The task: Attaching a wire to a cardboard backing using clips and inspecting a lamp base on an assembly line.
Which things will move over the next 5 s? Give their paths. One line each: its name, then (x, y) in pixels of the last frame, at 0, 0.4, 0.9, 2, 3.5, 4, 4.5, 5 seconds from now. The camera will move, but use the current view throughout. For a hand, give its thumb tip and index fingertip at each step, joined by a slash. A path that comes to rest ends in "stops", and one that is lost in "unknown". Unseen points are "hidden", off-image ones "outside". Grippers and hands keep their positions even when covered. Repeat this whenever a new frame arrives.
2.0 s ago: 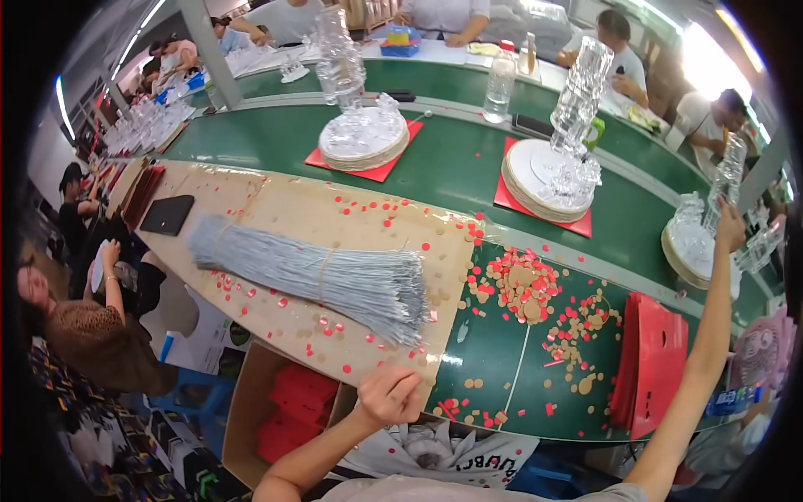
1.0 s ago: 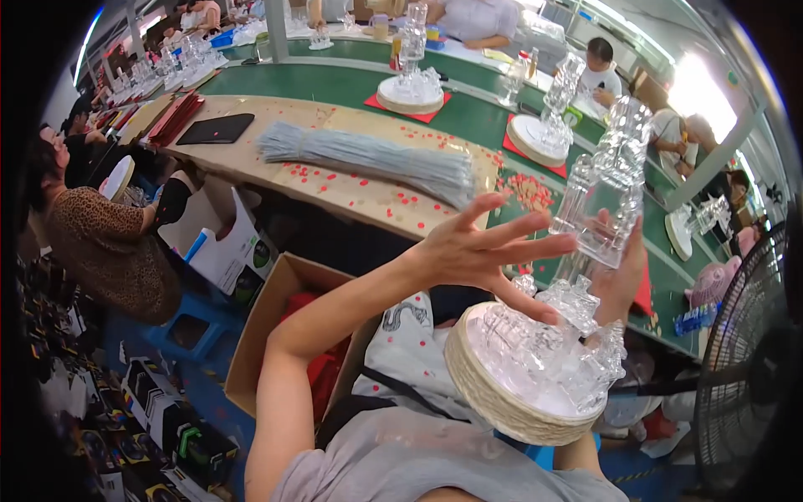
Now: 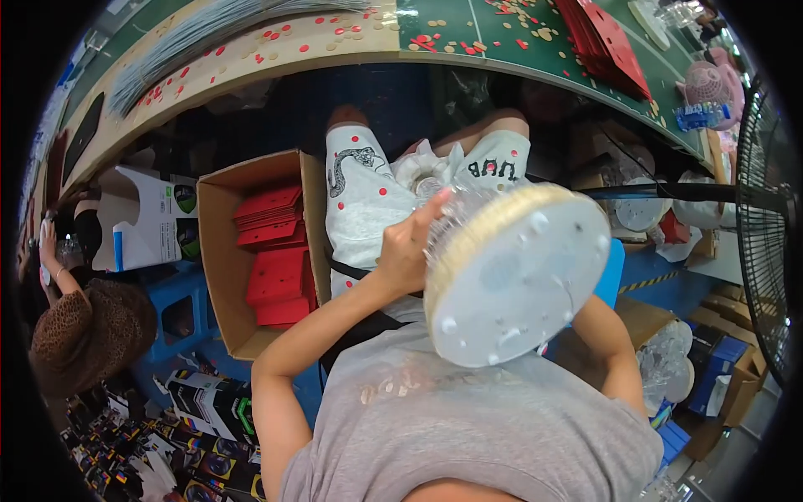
clear crystal castle lamp with round white base: (508, 264) (451, 186) (446, 123) (431, 145) (446, 135) (428, 125) (429, 119) (452, 139)
left hand: (458, 243)/(440, 186) (394, 189)/(408, 168) (398, 173)/(386, 140) (364, 127)/(353, 77) (473, 227)/(467, 120) (405, 202)/(398, 216) (408, 194)/(394, 220) (382, 195)/(359, 211)
right hand: (472, 194)/(455, 193) (497, 181)/(484, 174) (495, 152)/(492, 124) (526, 118)/(514, 126) (448, 232)/(448, 229) (406, 239)/(411, 230) (470, 63)/(469, 54) outside

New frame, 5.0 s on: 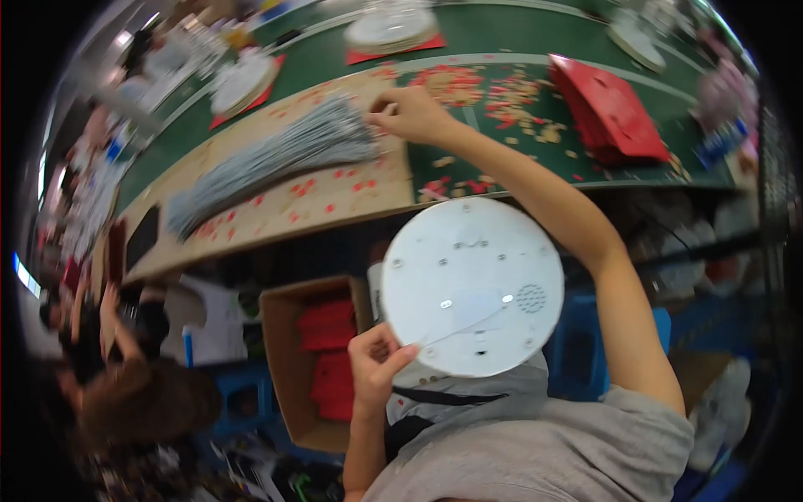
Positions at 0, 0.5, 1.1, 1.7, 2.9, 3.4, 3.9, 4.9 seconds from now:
clear crystal castle lamp with round white base: (472, 286) (483, 285) (413, 278) hidden hidden hidden hidden hidden
red and brown cardboard backing with holes: (612, 108) (612, 105) (509, 257) (489, 284) (469, 281) (467, 296) (468, 311) (458, 303)
left hand: (414, 344)/(397, 357) (412, 328)/(394, 338) (413, 319)/(398, 324) (373, 330)/(386, 305) (421, 343)/(432, 301) (448, 334)/(457, 280) (490, 339)/(489, 276) (471, 315)/(481, 268)
right hand: (374, 119)/(380, 110) (600, 120)/(613, 119) (609, 278)/(597, 264) (546, 321)/(574, 270) (554, 314)/(552, 256) (523, 309)/(504, 267) (481, 210)/(473, 186) (345, 126)/(347, 124)

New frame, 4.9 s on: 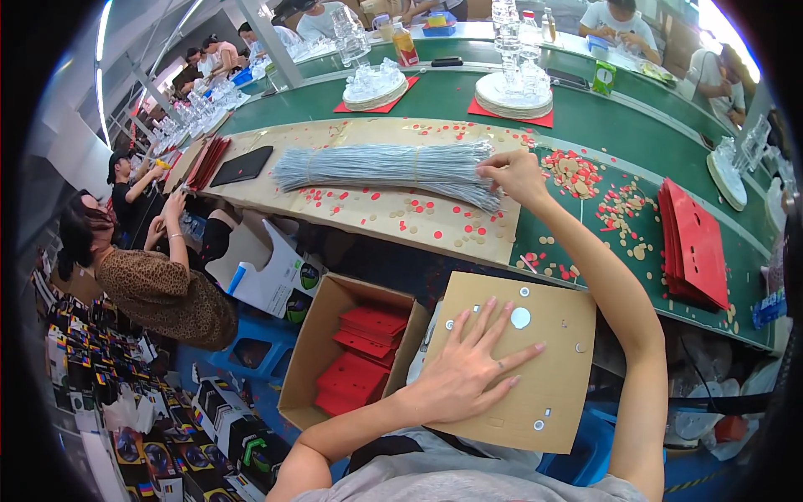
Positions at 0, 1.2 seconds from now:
red and brown cardboard backing with holes: (512, 361) (527, 352)
left hand: (514, 377)/(542, 342) (497, 435)/(550, 370)

